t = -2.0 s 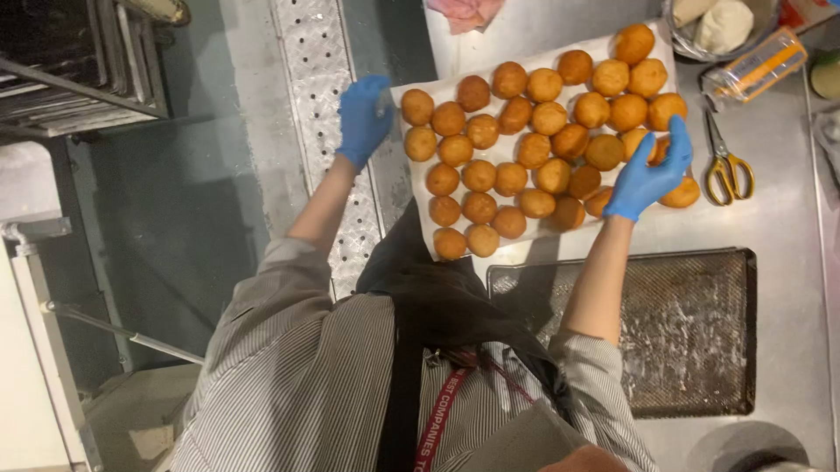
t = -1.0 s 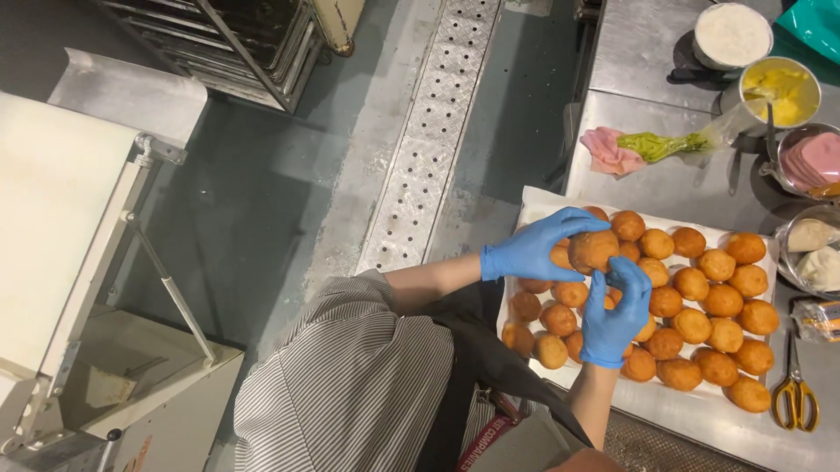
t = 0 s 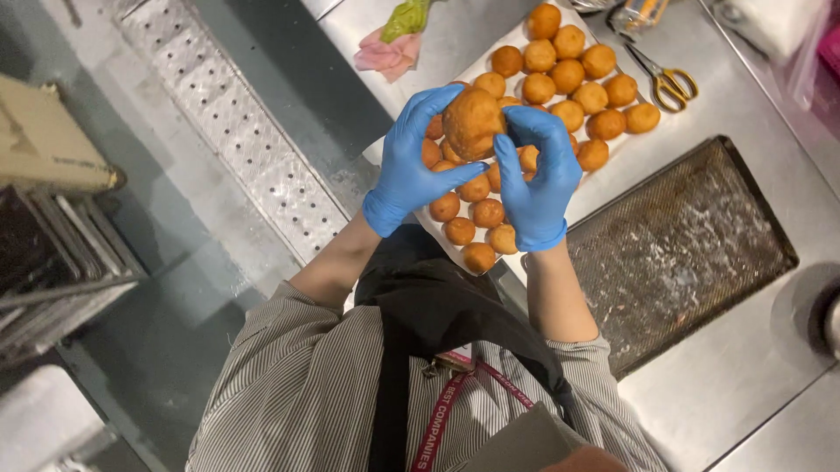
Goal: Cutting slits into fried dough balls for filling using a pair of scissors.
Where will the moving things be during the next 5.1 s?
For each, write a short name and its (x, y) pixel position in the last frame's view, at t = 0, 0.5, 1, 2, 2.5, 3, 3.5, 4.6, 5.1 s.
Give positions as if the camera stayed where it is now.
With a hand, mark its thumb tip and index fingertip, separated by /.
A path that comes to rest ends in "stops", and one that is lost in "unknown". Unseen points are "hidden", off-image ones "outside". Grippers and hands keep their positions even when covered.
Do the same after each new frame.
golden fried dough ball: (472, 123) (484, 110) (506, 130) (455, 151) stops
golden fried dough ball: (490, 162) (490, 162) (490, 162) (490, 162) (521, 141) (663, 90) (631, 129) (482, 191) (472, 189)
left hand: (483, 158)/(458, 91) (482, 146)/(474, 87) (484, 159)/(500, 121) (442, 162)/(457, 147) (462, 198)/(473, 174) (523, 195)/(533, 143) (528, 193)/(535, 153) (470, 197)/(490, 188) (479, 170)/(497, 141)
right hand: (497, 137)/(516, 118) (495, 141)/(517, 121) (506, 169)/(515, 143) (503, 202)/(522, 173) (523, 205)/(538, 184) (516, 191)/(552, 177) (520, 197)/(555, 184) (501, 227)/(515, 207) (523, 229)/(542, 211)

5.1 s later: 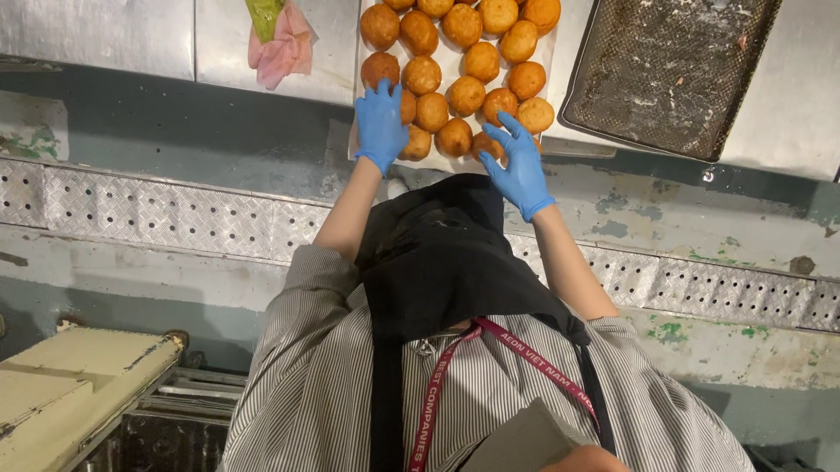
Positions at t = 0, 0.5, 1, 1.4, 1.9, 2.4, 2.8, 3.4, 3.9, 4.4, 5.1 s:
golden fried dough ball: (400, 106) (408, 103) (374, 123) (383, 115) (403, 117) (395, 103) (394, 115) stops
golden fried dough ball: (430, 111) (430, 111) (430, 111) (430, 111) (430, 111) (430, 111) (429, 114) (451, 110) (460, 116) (468, 129) (431, 115)
left hand: (405, 125)/(399, 86) (416, 123)/(399, 85) (407, 138)/(379, 100) (418, 135)/(375, 95) (419, 133)/(406, 95) (403, 116)/(400, 85) (431, 129)/(438, 99) (465, 139)/(445, 91) (465, 138)/(453, 96) (470, 144)/(470, 112) (448, 155)/(453, 133)
right hand: (479, 157)/(485, 125) (457, 140)/(465, 101) (396, 143)/(399, 110) (423, 134)/(413, 124) (432, 161)/(420, 140) (452, 139)/(452, 93) (499, 137)/(509, 101) (463, 148)/(466, 121) (463, 157)/(459, 136) (475, 153)/(465, 138) (519, 147)/(527, 117)

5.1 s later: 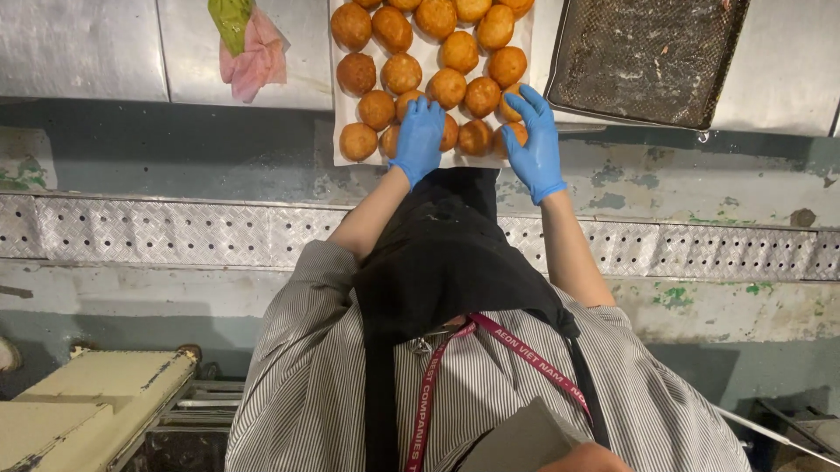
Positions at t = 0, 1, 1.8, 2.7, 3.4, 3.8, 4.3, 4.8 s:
golden fried dough ball: (445, 132) (452, 115) (462, 126) (488, 131) (496, 106) (466, 127) (467, 127) (468, 136)
left hand: (434, 145)/(436, 121) (467, 135)/(449, 93) (480, 157)/(450, 94) (482, 179)/(464, 100) (467, 159)/(432, 103) (479, 164)/(444, 112) (470, 160)/(440, 109) (477, 170)/(451, 115)
right hand: (503, 130)/(508, 98) (481, 138)/(490, 101) (503, 139)/(515, 128) (523, 123)/(530, 76) (506, 146)/(537, 73) (493, 158)/(521, 132) (499, 150)/(523, 122) (482, 157)/(512, 113)

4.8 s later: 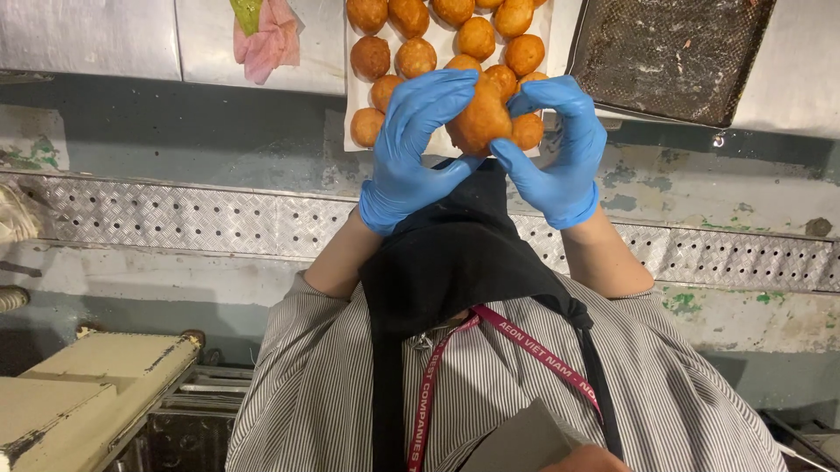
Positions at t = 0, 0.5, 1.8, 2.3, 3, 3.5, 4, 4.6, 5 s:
golden fried dough ball: (479, 118) (483, 115) (477, 110) (474, 108) (476, 84) (461, 113) (451, 123) stops
golden fried dough ball: (486, 123) (486, 123) (486, 123) (486, 123) (486, 123) (486, 123) (486, 123) (497, 118) (499, 107)
left hand: (487, 154)/(463, 94) (485, 156)/(446, 94) (479, 145)/(468, 80) (488, 144)/(469, 85) (484, 115)/(465, 50) (473, 130)/(465, 81) (455, 137)/(458, 104) (483, 131)/(497, 110) (497, 126)/(497, 87)
right hand: (493, 140)/(526, 93) (514, 121)/(544, 86) (480, 143)/(496, 90) (494, 119)/(483, 95) (461, 105)/(488, 85) (453, 157)/(453, 124) (505, 139)/(510, 110) (522, 133)/(528, 107) (507, 131)/(515, 107)

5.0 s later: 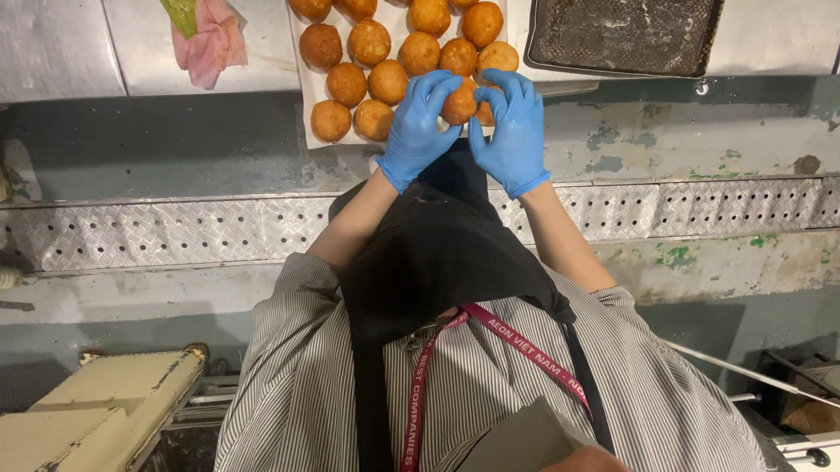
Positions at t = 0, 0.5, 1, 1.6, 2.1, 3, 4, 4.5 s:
golden fried dough ball: (458, 101) (468, 120) hidden hidden hidden (455, 112) stops
left hand: (463, 117)/(457, 78) (469, 130)/(474, 105) (482, 128)/(502, 97) (493, 120)/(500, 80) (491, 124)/(500, 96) (457, 100)/(455, 73) (407, 100)/(395, 77) (409, 104)/(407, 64)
right hand: (473, 123)/(477, 97) (480, 146)/(473, 128) (542, 149)/(545, 120) (520, 143)/(515, 109) (516, 138)/(501, 113) (550, 139)/(552, 118) (426, 112)/(407, 96) (447, 120)/(440, 82)

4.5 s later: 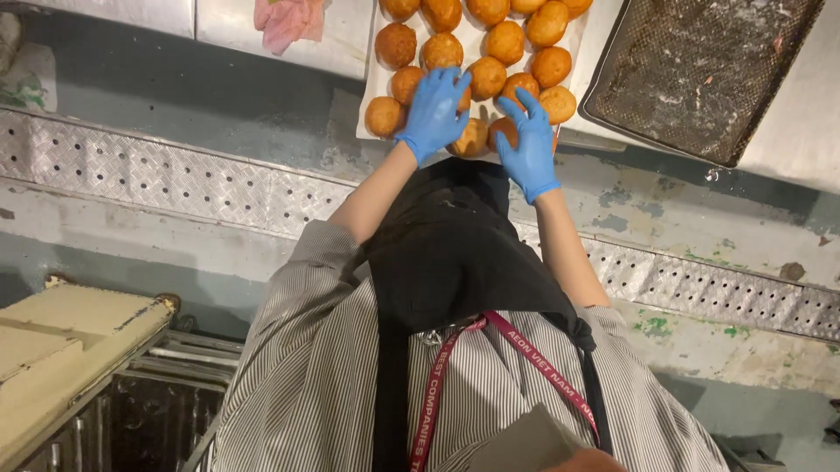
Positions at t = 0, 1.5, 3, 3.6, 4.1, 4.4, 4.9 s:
dark brown fried dough ball: (395, 45) (383, 36) (432, 92) (447, 116) (395, 62) stops
golden fried dough ball: (441, 52) (441, 52) (441, 52) (441, 52) (441, 52) (442, 57) (460, 78)
left hand: (460, 113)/(468, 76) (398, 59)/(391, 16) (459, 107)/(430, 60) (455, 121)/(454, 98) (409, 65)/(408, 32) (445, 69)/(439, 33) (465, 106)/(454, 50)
right hand: (495, 136)/(498, 100) (479, 117)/(480, 80) (454, 131)/(441, 91) (455, 139)/(445, 115) (501, 130)/(507, 93) (502, 129)/(507, 93) (480, 126)/(478, 81)

